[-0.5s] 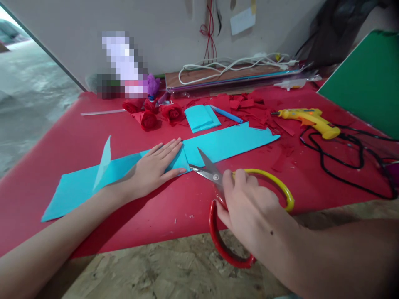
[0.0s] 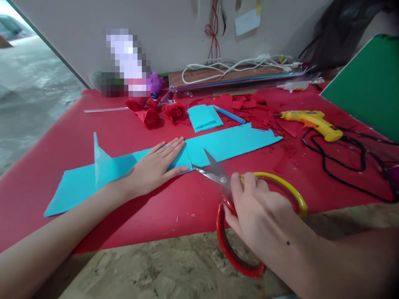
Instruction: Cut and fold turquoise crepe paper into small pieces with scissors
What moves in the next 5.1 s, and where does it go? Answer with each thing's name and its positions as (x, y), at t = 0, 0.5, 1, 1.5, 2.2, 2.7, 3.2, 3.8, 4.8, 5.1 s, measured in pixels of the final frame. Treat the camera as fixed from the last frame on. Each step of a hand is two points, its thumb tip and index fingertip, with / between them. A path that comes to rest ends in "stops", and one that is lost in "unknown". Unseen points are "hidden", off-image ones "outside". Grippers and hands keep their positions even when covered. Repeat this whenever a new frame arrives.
red and yellow handled scissors: (229, 191) (222, 192) (215, 181) (221, 179) (212, 174) (216, 170) (213, 174) (212, 176) (229, 180) (242, 185)
thin turquoise crepe paper sheet: (127, 164) (127, 164) (127, 164) (127, 164) (127, 164) (127, 164) (127, 164) (118, 170) stops
long turquoise crepe paper strip: (190, 152) (190, 152) (190, 152) (190, 152) (190, 152) (190, 152) (190, 152) (188, 161) stops
left hand: (188, 169)/(185, 142) (185, 163)/(185, 142) (185, 166)/(185, 141) (186, 169)/(184, 140) (183, 163)/(183, 139) (184, 164)/(184, 140) (183, 164)/(184, 139) (183, 171)/(184, 142) (188, 186)/(185, 144) (179, 173)/(186, 157)
right hand: (232, 200)/(239, 185) (225, 200)/(233, 187) (213, 188)/(224, 172) (220, 188)/(231, 173) (210, 181)/(220, 168) (213, 177)/(225, 165) (214, 180)/(223, 168) (211, 183)/(220, 170) (230, 189)/(238, 178) (242, 195)/(249, 177)

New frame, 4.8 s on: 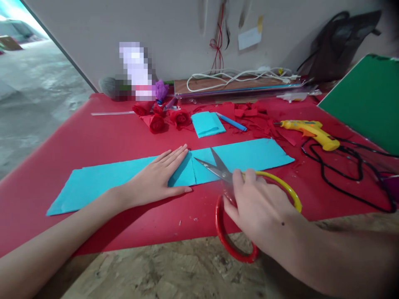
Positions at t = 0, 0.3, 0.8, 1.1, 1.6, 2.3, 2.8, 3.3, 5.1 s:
red and yellow handled scissors: (231, 185) (244, 191) (230, 189) (218, 175) (240, 149) (202, 135) (245, 147) stops
thin turquoise crepe paper sheet: (125, 173) (125, 173) (159, 173) (159, 171) (162, 167) (141, 132) (213, 159) (215, 163) (179, 158)
left hand: (191, 190)/(189, 148) (183, 177)/(190, 162) (167, 159)/(168, 162) (163, 158)/(163, 161) (162, 152)/(166, 154) (118, 79)/(121, 89) (190, 143)/(207, 152) (208, 152)/(221, 144) (194, 123)/(198, 131)
right hand: (232, 195)/(240, 184) (244, 201)/(250, 183) (228, 198)/(234, 182) (215, 181)/(225, 172) (248, 155)/(241, 141) (165, 146)/(155, 124) (231, 88)/(223, 94) (230, 115)/(223, 117) (219, 145)/(215, 149)

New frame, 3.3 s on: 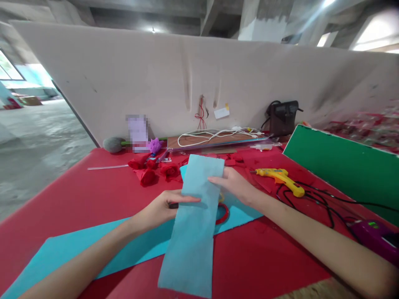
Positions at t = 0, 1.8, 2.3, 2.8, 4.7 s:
thin turquoise crepe paper sheet: (195, 224) (162, 224) (164, 216) (202, 214) (206, 195)
left hand: (191, 210)/(202, 202) (176, 191)/(181, 193) unknown
right hand: (206, 178)/(203, 176) (198, 207)/(196, 208) (199, 199)/(197, 195) (207, 184)/(202, 183) (253, 152)/(236, 136)

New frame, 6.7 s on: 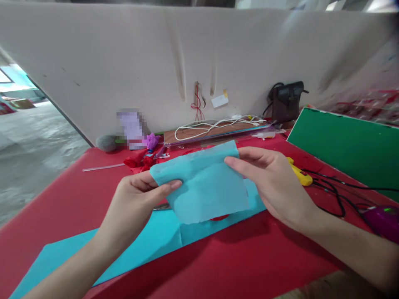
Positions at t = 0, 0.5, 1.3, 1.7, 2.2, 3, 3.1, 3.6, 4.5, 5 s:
thin turquoise crepe paper sheet: (203, 184) (205, 187) (204, 186) (201, 188) (209, 197) (204, 183) (207, 185) (214, 222) (222, 208) (217, 185)
left hand: (180, 184)/(175, 190) (180, 185)/(176, 192) (174, 180)/(173, 183) (171, 180)/(170, 183) (171, 178)/(168, 183) (175, 172)/(177, 180) (181, 182)/(181, 191) (191, 196)/(182, 211) (196, 210)/(198, 218) (182, 187)/(187, 188)
right hand: (229, 162)/(224, 160) (234, 157)/(231, 154) (233, 158)/(233, 160) (234, 159)/(235, 164) (234, 160)/(238, 169) (229, 148)/(228, 156) (225, 153)/(218, 156) (220, 202)/(228, 219) (214, 182)/(227, 188) (220, 167)/(233, 176)

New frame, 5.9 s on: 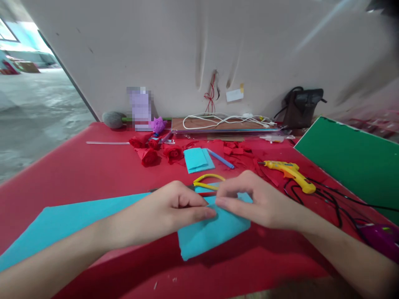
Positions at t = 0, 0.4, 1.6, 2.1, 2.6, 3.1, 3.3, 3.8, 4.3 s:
thin turquoise crepe paper sheet: (211, 226) (211, 209) (215, 200) (214, 187) (216, 207) (237, 174) (227, 189) (217, 212) (213, 182)
left hand: (217, 211)/(181, 219) (213, 199)/(189, 223) (209, 208)/(196, 200) (209, 186)/(204, 199) (214, 201)/(212, 214) (193, 185)/(199, 177) (191, 180)/(203, 153) (198, 204)/(221, 208) (198, 184)/(209, 175)
right hand: (217, 201)/(229, 216) (231, 169)/(236, 187) (223, 186)/(215, 191) (235, 150)/(234, 169) (220, 173)/(218, 180) (245, 146)/(237, 150) (232, 156)/(228, 163) (219, 177)/(213, 183) (223, 167)/(220, 159)

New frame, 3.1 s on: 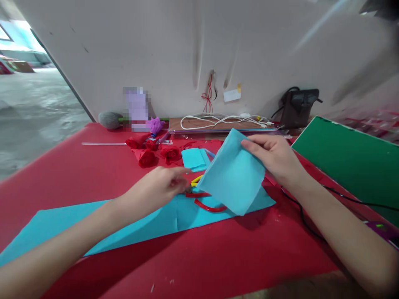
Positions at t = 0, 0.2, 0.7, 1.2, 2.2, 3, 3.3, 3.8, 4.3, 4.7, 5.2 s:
thin turquoise crepe paper sheet: (233, 173) (224, 188) (213, 211) (210, 181) (210, 187) (210, 200) (207, 196) (204, 194) (203, 195) (204, 197) (207, 193)
left hand: (190, 185)/(196, 176) (188, 179)/(200, 152) (195, 203)/(218, 207) (194, 184)/(205, 174) (195, 186)/(187, 200) (201, 189)/(191, 193) (198, 185)/(186, 188) (196, 181)/(190, 181) (196, 182)/(187, 184) (198, 184)/(189, 183) (199, 175)/(187, 190)
right hand: (241, 145)/(234, 149) (229, 155)/(225, 162) (216, 176)/(210, 182) (219, 166)/(216, 159) (217, 176)/(210, 170) (217, 178)/(214, 178) (216, 182)/(214, 182) (213, 184)/(215, 184) (213, 180)/(212, 182) (213, 181)/(215, 182) (220, 169)/(223, 173)

